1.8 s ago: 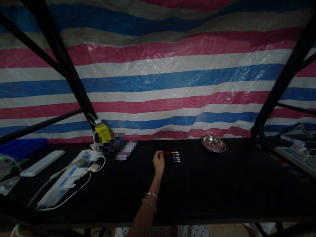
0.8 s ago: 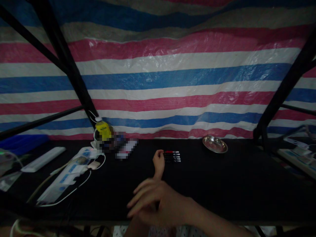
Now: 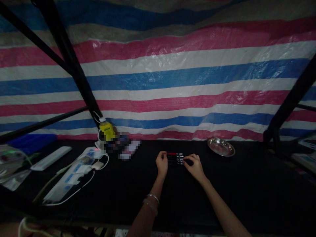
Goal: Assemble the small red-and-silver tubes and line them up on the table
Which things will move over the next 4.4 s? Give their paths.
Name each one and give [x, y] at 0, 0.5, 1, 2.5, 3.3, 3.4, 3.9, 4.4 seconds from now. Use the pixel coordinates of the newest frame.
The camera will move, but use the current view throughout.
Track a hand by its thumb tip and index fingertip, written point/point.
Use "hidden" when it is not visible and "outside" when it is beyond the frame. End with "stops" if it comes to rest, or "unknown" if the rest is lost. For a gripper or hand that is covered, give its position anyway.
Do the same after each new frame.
left hand: [165, 154]/[167, 153] [165, 154]/[167, 153] [164, 153]/[166, 153] [183, 163]/[181, 154] [182, 160]/[180, 165] [182, 161]/[180, 165] [182, 161]/[180, 163] [182, 162]/[181, 163]
right hand: [184, 161]/[183, 159] [183, 165]/[182, 163] [183, 164]/[182, 162] [183, 164]/[182, 163] [192, 157]/[191, 154] [192, 157]/[192, 154] [190, 160]/[187, 158] [192, 158]/[190, 156]

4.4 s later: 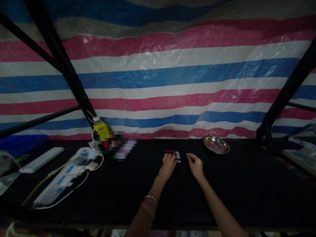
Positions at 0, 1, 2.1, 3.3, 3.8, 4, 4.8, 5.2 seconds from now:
black pen with silver end: [174, 158] [174, 159] [188, 146] [174, 156] [173, 156] stops
left hand: [178, 161]/[177, 162] [168, 154]/[169, 153] [163, 152]/[163, 150] [171, 156]/[171, 150] [172, 156]/[173, 154] [171, 156]/[172, 155] [169, 157]/[169, 158] [170, 158]/[170, 159]
right hand: [188, 156]/[186, 155] [183, 161]/[180, 159] [189, 153]/[189, 151] [180, 159]/[179, 158] [183, 158]/[180, 156] [183, 157]/[180, 156] [189, 153]/[189, 157] [188, 154]/[189, 158]

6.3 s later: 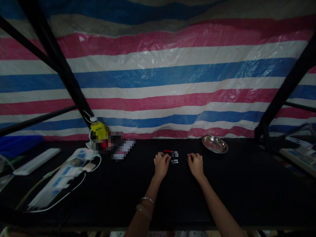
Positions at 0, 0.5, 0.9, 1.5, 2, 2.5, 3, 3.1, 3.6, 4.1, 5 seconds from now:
black pen with silver end: [171, 155] [172, 156] [173, 157] [187, 150] [185, 147] [172, 155] [171, 154] [169, 155] [169, 157] stops
left hand: [169, 157]/[170, 158] [170, 157]/[170, 158] [169, 156]/[170, 157] [159, 151]/[162, 154] [159, 150]/[162, 154] [167, 154]/[167, 152] [164, 152]/[164, 152] [165, 152]/[165, 153] [164, 154]/[165, 153] stops
right hand: [189, 155]/[188, 156] [181, 157]/[177, 155] [179, 158]/[179, 157] [188, 150]/[188, 151] [188, 151]/[188, 152] [181, 156]/[180, 155] [185, 153]/[183, 152] [187, 152]/[185, 151] [185, 154]/[184, 155] [182, 157]/[182, 158] [183, 158]/[190, 153]

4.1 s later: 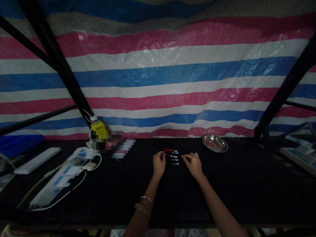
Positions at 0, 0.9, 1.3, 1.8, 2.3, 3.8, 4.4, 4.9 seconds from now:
left hand: [164, 154]/[166, 153] [163, 155]/[164, 154] [162, 155]/[164, 154] [161, 154]/[163, 154] [160, 153]/[162, 155] [165, 153]/[158, 145] [167, 156]/[170, 149] [163, 153]/[165, 148]
right hand: [182, 156]/[182, 157] [183, 157]/[190, 152] [188, 156]/[189, 153] [188, 156]/[185, 153] [178, 154]/[176, 151] [174, 152]/[172, 153] [174, 153]/[171, 154] unknown

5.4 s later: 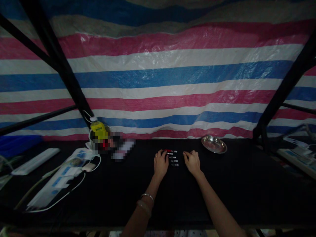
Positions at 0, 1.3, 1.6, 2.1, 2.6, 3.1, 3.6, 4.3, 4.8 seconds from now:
red pen with silver end: [170, 151] [171, 151] [172, 152] [179, 143] [170, 149] [167, 153] [168, 154] [159, 152] [165, 150]
left hand: [167, 156]/[167, 151] [167, 156]/[169, 152] [166, 154]/[168, 151] [163, 152]/[163, 149] [165, 153]/[159, 144] [165, 154]/[164, 151] [165, 153]/[166, 152] [159, 151]/[159, 151] [163, 151]/[164, 147]
right hand: [184, 153]/[184, 152] [179, 155]/[176, 152] [180, 153]/[178, 152] [182, 149]/[182, 148] [176, 154]/[175, 153] [175, 157]/[173, 157] [176, 155]/[175, 156] [186, 148]/[184, 146] [186, 152]/[182, 149]

